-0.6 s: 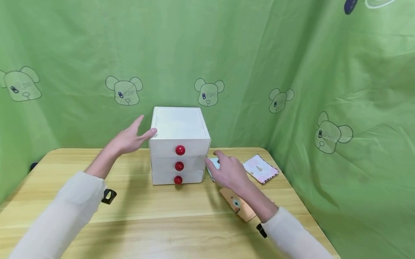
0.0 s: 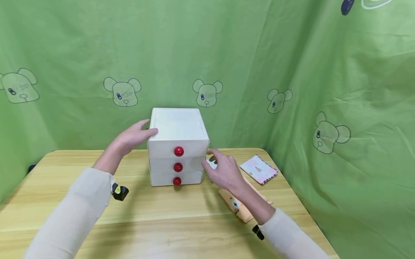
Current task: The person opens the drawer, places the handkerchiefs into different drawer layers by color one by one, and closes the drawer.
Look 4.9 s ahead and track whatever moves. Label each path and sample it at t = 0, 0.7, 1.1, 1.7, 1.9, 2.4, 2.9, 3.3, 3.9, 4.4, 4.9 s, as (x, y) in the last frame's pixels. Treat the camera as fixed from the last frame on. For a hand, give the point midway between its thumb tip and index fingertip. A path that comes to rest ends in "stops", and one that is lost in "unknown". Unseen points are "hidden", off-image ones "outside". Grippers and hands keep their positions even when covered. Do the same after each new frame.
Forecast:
white drawer with red knob: (178, 150) (178, 150) (178, 150) (178, 150) (178, 150) (178, 150) (178, 150) (178, 150) (178, 150) (178, 157) (178, 167)
right hand: (214, 156) (203, 158) (196, 157) (191, 154) (190, 154) (188, 149) (188, 149) (187, 149) (188, 151) (188, 158) (188, 169)

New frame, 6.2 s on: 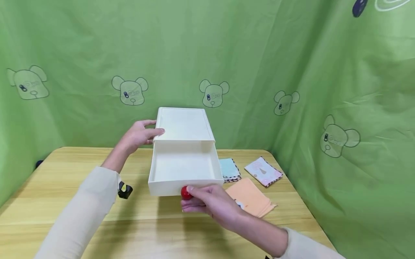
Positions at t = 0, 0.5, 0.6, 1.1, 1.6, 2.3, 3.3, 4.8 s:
right hand: (195, 190) (195, 191) (195, 192) (205, 193) (227, 165) (254, 146) (259, 168) (261, 187)

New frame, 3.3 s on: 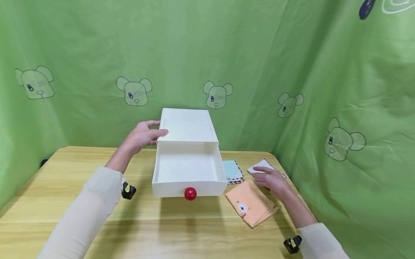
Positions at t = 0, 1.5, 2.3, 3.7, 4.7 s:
right hand: (262, 170) (264, 189) (265, 189) (266, 187) (265, 192)

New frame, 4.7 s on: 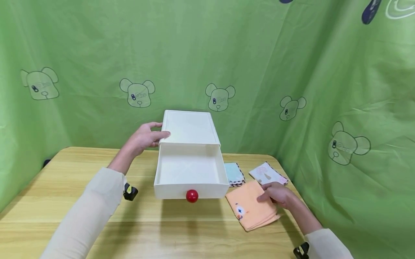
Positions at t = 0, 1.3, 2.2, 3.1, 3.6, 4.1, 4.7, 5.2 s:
orange bear handkerchief: (252, 205) (255, 197) (247, 162) (230, 140) (204, 147) (195, 154) (186, 160) (184, 162)
right hand: (267, 194) (264, 179) (263, 147) (247, 125) (222, 130) (212, 140) (204, 148) (206, 151)

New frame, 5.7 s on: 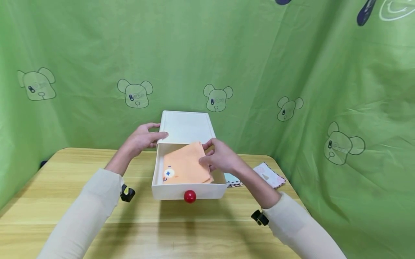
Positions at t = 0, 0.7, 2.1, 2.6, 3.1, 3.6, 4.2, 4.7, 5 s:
white drawer with red knob: (189, 191) (189, 191) (189, 191) (189, 191) (189, 191) (189, 191) (190, 190) (189, 185) (188, 178)
right hand: (211, 156) (213, 158) (212, 147) (208, 164) (210, 183) (206, 204) (199, 201) (197, 195) (196, 185)

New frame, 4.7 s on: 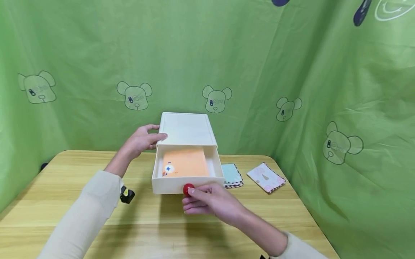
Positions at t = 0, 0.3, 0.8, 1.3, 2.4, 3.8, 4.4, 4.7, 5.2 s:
white drawer with red knob: (188, 186) (187, 178) (187, 167) (187, 160) (187, 154) stops
right hand: (196, 195) (195, 186) (195, 171) (195, 164) (195, 156) (199, 173) (193, 171) (193, 171) (192, 176)

